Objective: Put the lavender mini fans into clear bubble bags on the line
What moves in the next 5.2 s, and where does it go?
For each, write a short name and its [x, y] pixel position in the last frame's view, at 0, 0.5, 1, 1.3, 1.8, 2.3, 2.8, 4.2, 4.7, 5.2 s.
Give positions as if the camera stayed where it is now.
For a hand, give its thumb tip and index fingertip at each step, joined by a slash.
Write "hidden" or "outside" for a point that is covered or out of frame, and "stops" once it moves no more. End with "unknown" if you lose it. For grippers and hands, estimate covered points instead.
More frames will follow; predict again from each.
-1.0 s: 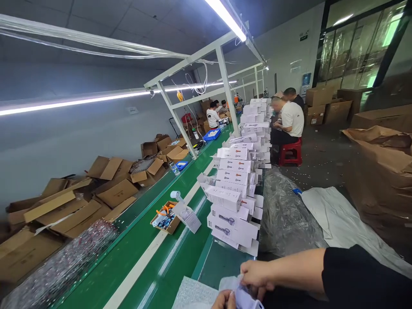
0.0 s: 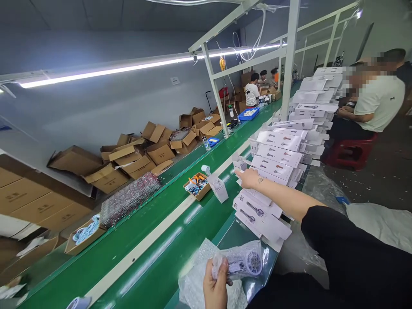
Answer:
lavender mini fan: [239, 264] [208, 249] [231, 255] hidden hidden hidden hidden hidden hidden hidden
lavender mini fan: outside outside outside outside outside [193, 271] [242, 265] [256, 292] [260, 289] [246, 265]
clear bubble bag: [236, 263] [202, 251] [229, 252] [231, 255] [194, 208] hidden hidden hidden hidden hidden
clear bubble bag: hidden hidden hidden hidden [212, 290] [212, 290] [211, 291] [214, 271] [234, 280] [243, 263]
white fan packaging box: [252, 206] [243, 229] [233, 255] [227, 249] [192, 209] [197, 212] stops
left hand: [226, 260]/[225, 265] [190, 263]/[189, 262] [226, 255]/[224, 247] [249, 271]/[241, 256] outside [201, 272]/[203, 272] [220, 296]/[225, 291] outside/[232, 304] [241, 278]/[245, 276] [251, 291]/[230, 250]
right hand: [241, 185]/[235, 171] [229, 258]/[220, 237] [240, 267]/[229, 245] [240, 260]/[229, 242] [203, 210]/[194, 201] [199, 244]/[202, 243] [238, 262]/[235, 255] [246, 289]/[242, 277] [252, 276]/[252, 274] [253, 264]/[257, 269]

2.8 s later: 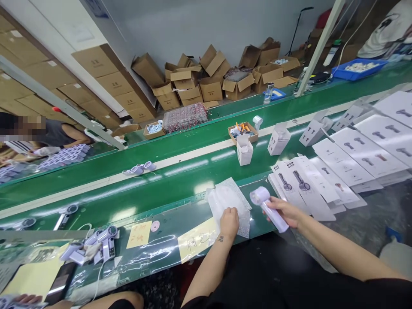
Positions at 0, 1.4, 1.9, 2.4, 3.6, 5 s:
lavender mini fan: [269, 209] [283, 233] [278, 232] [288, 213] [263, 195] hidden
clear bubble bag: [229, 206] [246, 198] [256, 212] [279, 209] [256, 193] hidden
left hand: [235, 213]/[239, 213] [246, 224]/[252, 223] [265, 215]/[267, 216] [277, 228]/[266, 194] [251, 193]/[247, 189] [241, 213]/[241, 211]
right hand: [266, 205]/[262, 199] [271, 224]/[267, 215] [272, 220]/[271, 219] [290, 215]/[289, 220] [267, 188]/[264, 188] unknown

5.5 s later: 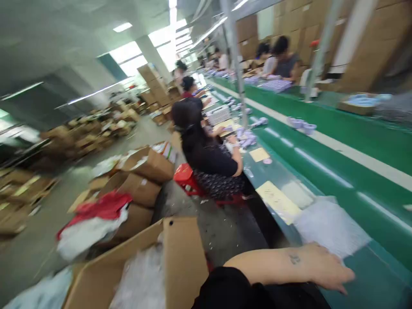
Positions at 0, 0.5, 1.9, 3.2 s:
bunch of clear bubble bags: hidden outside [133, 282] outside
left hand: [353, 297]/[350, 279] [116, 269]/[121, 267] [128, 293]/[135, 292] unknown

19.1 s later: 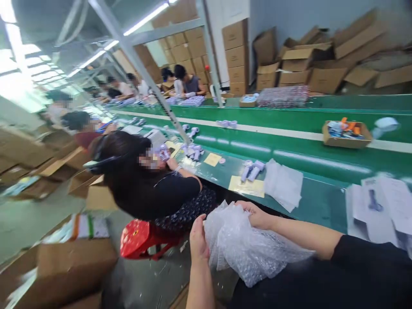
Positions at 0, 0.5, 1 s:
bunch of clear bubble bags: [248, 243] [305, 200] [305, 181]
left hand: [200, 220]/[205, 214] [308, 201]/[290, 181] unknown
right hand: [239, 226]/[235, 216] [304, 185]/[306, 177] [317, 172]/[321, 165]

